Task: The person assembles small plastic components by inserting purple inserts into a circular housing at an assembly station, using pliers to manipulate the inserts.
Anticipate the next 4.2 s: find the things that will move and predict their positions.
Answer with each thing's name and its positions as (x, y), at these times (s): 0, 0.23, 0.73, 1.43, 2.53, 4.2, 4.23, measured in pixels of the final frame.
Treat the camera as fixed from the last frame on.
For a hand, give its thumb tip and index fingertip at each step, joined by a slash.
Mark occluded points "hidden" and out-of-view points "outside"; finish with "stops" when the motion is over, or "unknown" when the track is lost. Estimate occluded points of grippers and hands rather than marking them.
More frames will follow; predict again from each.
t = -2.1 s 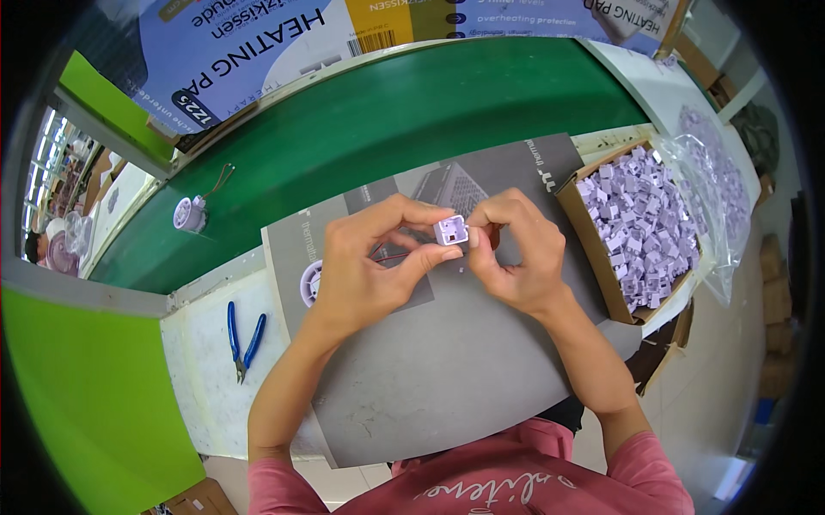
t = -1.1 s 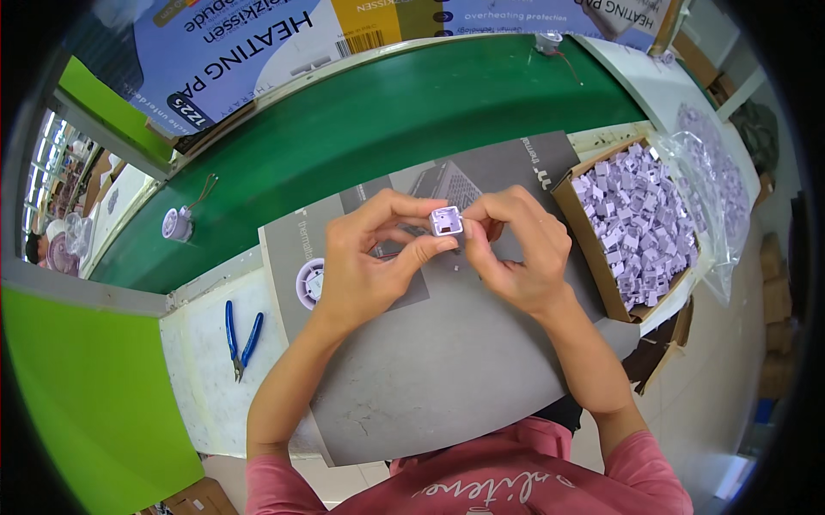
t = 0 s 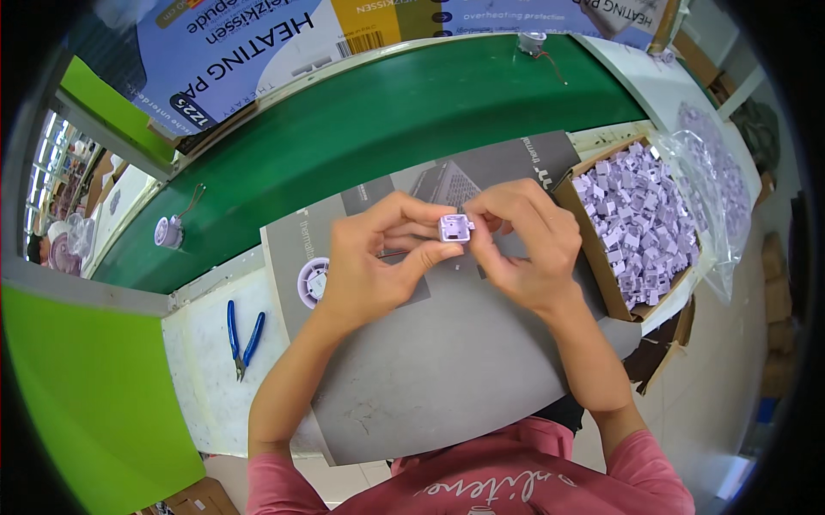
small square purple insert: (454, 228) (452, 224) (449, 219) (460, 250) (449, 228) (451, 206) (453, 206)
left hand: (454, 243)/(446, 211) (453, 243)/(445, 212) (452, 239)/(442, 207) (458, 258)/(451, 226) (451, 236)/(421, 199) (418, 222)/(420, 232) (418, 222)/(420, 232)
right hand: (474, 215)/(476, 207) (476, 220)/(477, 212) (473, 219)/(482, 216) (491, 207)/(494, 202) (453, 236)/(445, 200) (458, 209)/(439, 189) (459, 208)/(439, 189)

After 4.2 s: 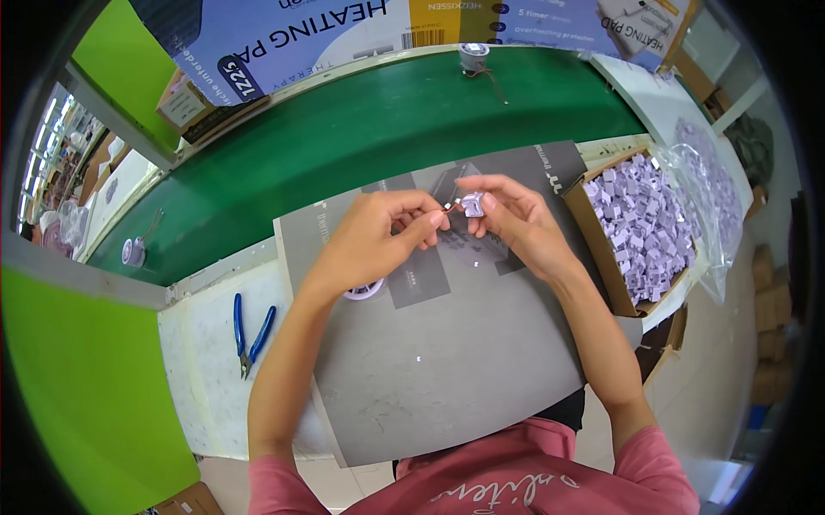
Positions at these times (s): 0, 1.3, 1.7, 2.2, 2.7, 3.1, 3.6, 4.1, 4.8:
small square purple insert: (473, 205) (462, 219) (458, 227) (452, 232) (445, 249) (447, 249) (438, 254) (457, 232) (472, 225)
round purple housing with wires: (362, 282) (362, 282) (362, 282) hidden hidden hidden (411, 270) (423, 238) (433, 230)
left hand: (441, 218)/(440, 229) (441, 227)/(443, 228) (449, 237)/(443, 243) (438, 255)/(419, 234) (411, 263)/(407, 259) (427, 258)/(423, 257) (426, 302)/(406, 253) (447, 275)/(420, 224) (463, 271)/(429, 217)
right hand: (479, 207)/(459, 188) (465, 227)/(447, 203) (464, 238)/(445, 209) (457, 245)/(450, 223) (454, 263)/(442, 239) (455, 265)/(450, 243) (448, 270)/(441, 248) (462, 246)/(459, 219) (475, 239)/(477, 219)

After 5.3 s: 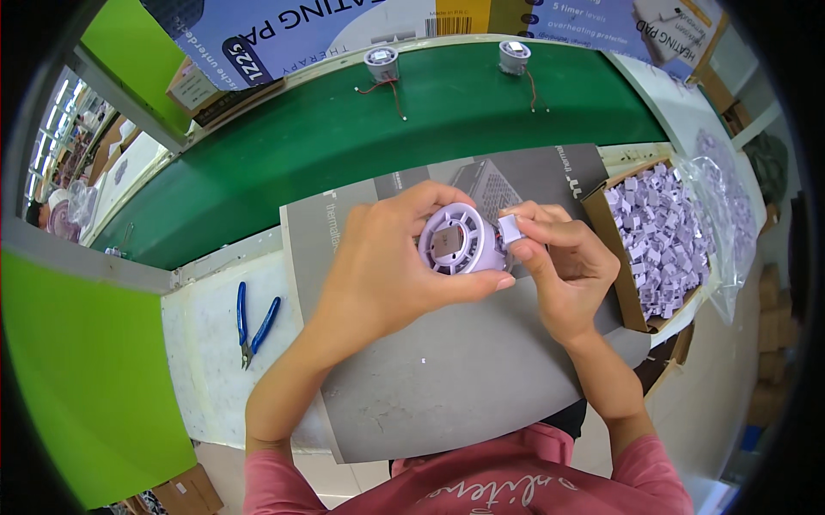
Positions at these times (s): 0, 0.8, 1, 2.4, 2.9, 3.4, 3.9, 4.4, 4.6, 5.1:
small square purple insert: (509, 229) (537, 216) (526, 217) (583, 271) (581, 333) (331, 225) (274, 200) (253, 191) (197, 201) (191, 205)
round purple housing with wires: (459, 241) (469, 241) (461, 241) (493, 256) (521, 292) (515, 323) (496, 283) (171, 202) (170, 213) (165, 218)
round purple housing with wires: (382, 63) (382, 63) (382, 63) (382, 63) (382, 63) (382, 63) (382, 63) (382, 63) (382, 63) (325, 98)
left hand: (496, 287)/(464, 218) (496, 286)/(472, 211) (491, 285)/(468, 210) (517, 290)/(511, 213) (541, 312)/(533, 243) (523, 341)/(523, 280) (537, 316)/(513, 243) (260, 209)/(236, 177) (202, 206)/(185, 199) (255, 116)/(272, 92)
right hand: (503, 251)/(516, 224) (514, 258)/(524, 235) (508, 256)/(517, 234) (552, 186)/(538, 172) (542, 184)/(471, 233) (521, 203)/(465, 258) (517, 227)/(477, 214) (554, 296)/(546, 264) (644, 276)/(643, 246) (664, 256)/(665, 238)

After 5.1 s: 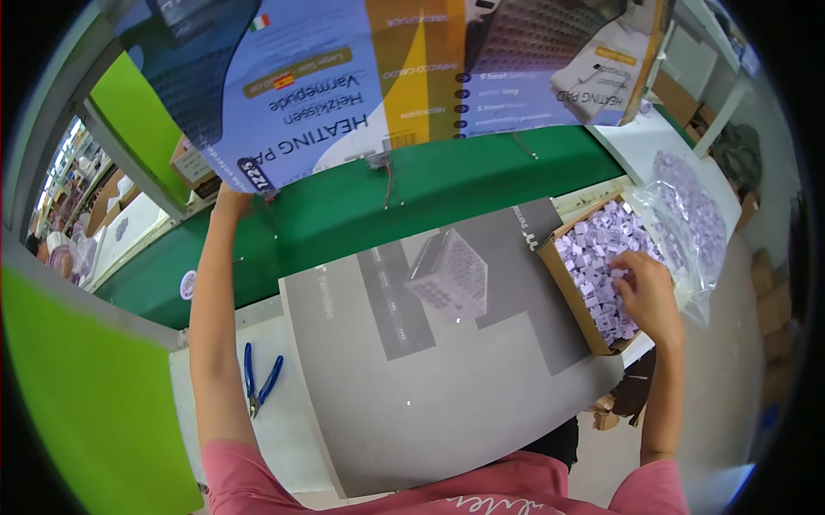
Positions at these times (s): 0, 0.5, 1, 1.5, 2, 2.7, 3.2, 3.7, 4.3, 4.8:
small square purple insert: (195, 279) (192, 285) (188, 294) (188, 294) (188, 294) (188, 294) (188, 294) (188, 294) hidden hidden
round purple housing with wires: (271, 210) (270, 223) (318, 391) (320, 391) (335, 380) stops
small square purple insert: hidden hidden (556, 270) (404, 305) (402, 311) (414, 316) (423, 282) (421, 300) (418, 309) (411, 315)
left hand: (243, 194)/(256, 171) (279, 235)/(260, 212) (362, 347)/(358, 336) (338, 366)/(326, 329) (377, 335)/(385, 342) (398, 343)/(397, 358) (383, 304)/(398, 325) (398, 321)/(407, 344) (397, 322)/(399, 351) (397, 323)/(398, 349)
right hand: (619, 283)/(618, 267) (631, 282)/(627, 265) (545, 285)/(540, 260) (405, 323)/(391, 305) (413, 308)/(391, 298) (396, 330)/(393, 324) (428, 288)/(406, 260) (432, 306)/(410, 281) (425, 320)/(409, 286) (419, 326)/(404, 300)

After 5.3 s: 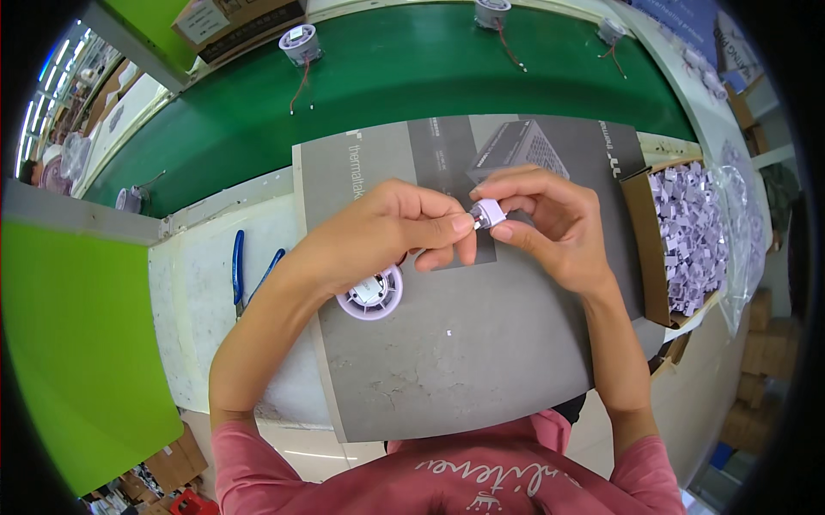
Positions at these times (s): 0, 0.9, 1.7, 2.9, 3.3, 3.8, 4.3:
small square purple insert: (487, 214) (479, 222) (483, 215) (477, 209) (475, 211) (479, 219) (466, 232)
round purple housing with wires: (299, 44) (299, 44) (299, 44) (249, 325) stops
left hand: (478, 219)/(465, 259) (461, 218)/(450, 230) (465, 221)/(442, 214) (280, 344)/(252, 270) (456, 221)/(438, 211) (459, 227)/(451, 216) (448, 257)/(439, 242)
right hand: (494, 230)/(484, 192) (480, 237)/(469, 200) (485, 235)/(476, 200) (481, 222)/(464, 200) (481, 219)/(464, 198) (478, 226)/(463, 205) (477, 252)/(463, 223)

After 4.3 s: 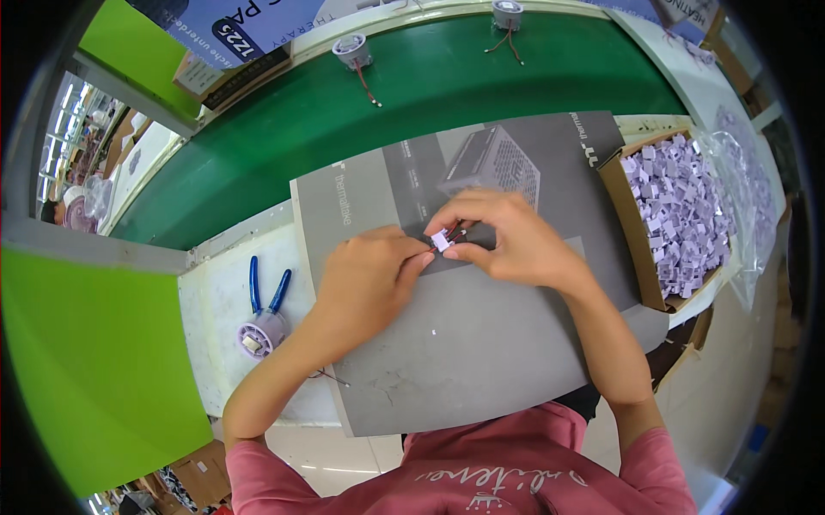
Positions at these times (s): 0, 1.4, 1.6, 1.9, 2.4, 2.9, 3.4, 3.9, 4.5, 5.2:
round purple housing with wires: hidden (382, 306) (378, 294) (383, 294) (377, 294) (376, 298) (379, 304) (411, 302) (406, 305) (204, 198)
small square purple insert: (442, 239) (425, 283) (428, 284) (424, 276) (418, 281) (423, 279) (427, 289) (459, 294) (308, 229) (216, 187)
left hand: (427, 264)/(420, 251) (401, 310)/(400, 293) (402, 298)/(402, 292) (409, 298)/(406, 266) (410, 322)/(394, 266) (422, 328)/(397, 258) (420, 332)/(406, 267) (443, 328)/(433, 268) (445, 341)/(439, 271) (218, 211)/(203, 188)
right hand: (455, 257)/(437, 232) (435, 296)/(425, 277) (442, 295)/(433, 277) (435, 290)/(421, 263) (427, 292)/(414, 269) (437, 285)/(422, 271) (450, 296)/(428, 286) (433, 250)/(428, 228) (410, 232)/(423, 265) (677, 198)/(678, 184)

